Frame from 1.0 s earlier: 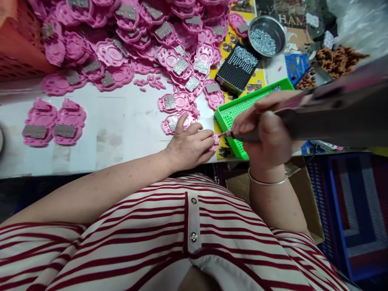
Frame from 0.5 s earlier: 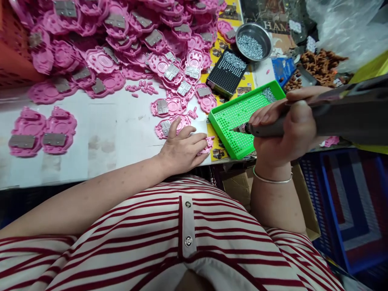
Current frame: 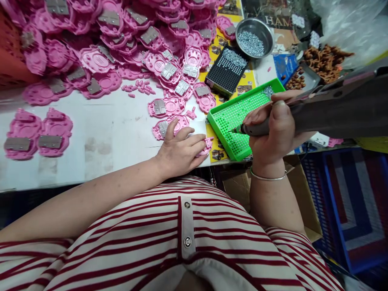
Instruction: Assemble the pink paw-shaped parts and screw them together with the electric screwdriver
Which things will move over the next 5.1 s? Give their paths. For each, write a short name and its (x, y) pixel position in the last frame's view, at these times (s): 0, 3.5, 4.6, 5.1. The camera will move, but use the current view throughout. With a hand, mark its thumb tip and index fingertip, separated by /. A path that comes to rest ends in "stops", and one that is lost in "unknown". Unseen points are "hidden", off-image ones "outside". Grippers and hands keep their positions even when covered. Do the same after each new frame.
gray electric screwdriver: (315, 116) (297, 102) (267, 67) (271, 73)
pink paw-shaped part with metal plate: (201, 146) (192, 146) stops
pink paw-shaped part with metal plate: (166, 107) (180, 121) stops
left hand: (206, 152)/(204, 147) (188, 129)/(189, 116) (192, 127)/(195, 120) (197, 132)/(197, 111)
right hand: (277, 105)/(269, 94) (302, 94)/(304, 56) (196, 91)/(198, 88) (233, 57)/(237, 56)

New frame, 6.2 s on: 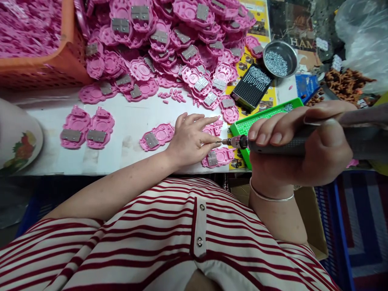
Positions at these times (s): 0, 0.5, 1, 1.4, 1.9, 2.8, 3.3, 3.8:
gray electric screwdriver: (321, 139) (308, 123) (298, 113) (305, 112) (340, 132) (332, 124) (312, 108) (317, 104)
left hand: (219, 142)/(220, 142) (217, 137)/(214, 129) stops
right hand: (322, 122)/(301, 118) (264, 117)/(265, 103) (244, 110)/(247, 101) (246, 110)/(246, 106) (294, 121)/(294, 111) (308, 109)/(300, 100) (245, 109)/(239, 99) (244, 104)/(240, 99)

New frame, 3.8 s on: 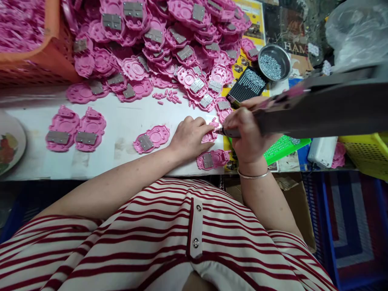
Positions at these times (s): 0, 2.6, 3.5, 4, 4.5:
gray electric screwdriver: (309, 112) hidden hidden (339, 178) (333, 151)
pink paw-shaped part with metal plate: (90, 130) (112, 117) (166, 157) (214, 164) (222, 166)
pink paw-shaped part with metal plate: hidden (65, 117) (142, 148) (211, 150) (224, 150)
left hand: (212, 140)/(213, 130) (122, 126)/(100, 109) (168, 164)/(164, 145) (210, 169)/(211, 150) (216, 173)/(216, 153)

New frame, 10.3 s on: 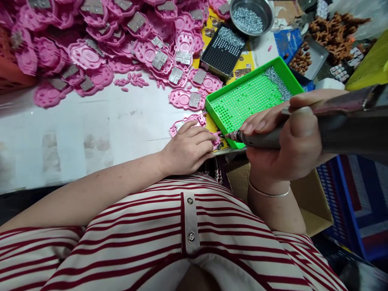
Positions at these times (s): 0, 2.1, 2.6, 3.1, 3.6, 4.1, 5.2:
gray electric screwdriver: (321, 132) (320, 129) (318, 143) hidden (307, 150) (309, 141) (297, 113)
right hand: (295, 106)/(295, 97) (284, 113)/(282, 92) unknown

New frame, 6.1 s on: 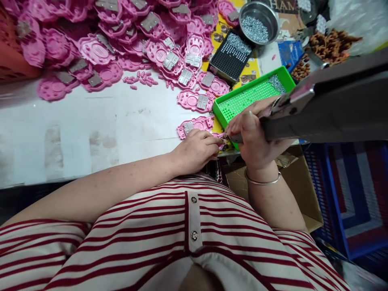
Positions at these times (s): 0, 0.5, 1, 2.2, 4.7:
gray electric screwdriver: (320, 143) (325, 156) (328, 158) (317, 144) (348, 143)
left hand: (217, 154)/(217, 153) (220, 149)/(213, 146) (222, 152)/(214, 148) (224, 145)/(220, 145) (223, 151)/(224, 138)

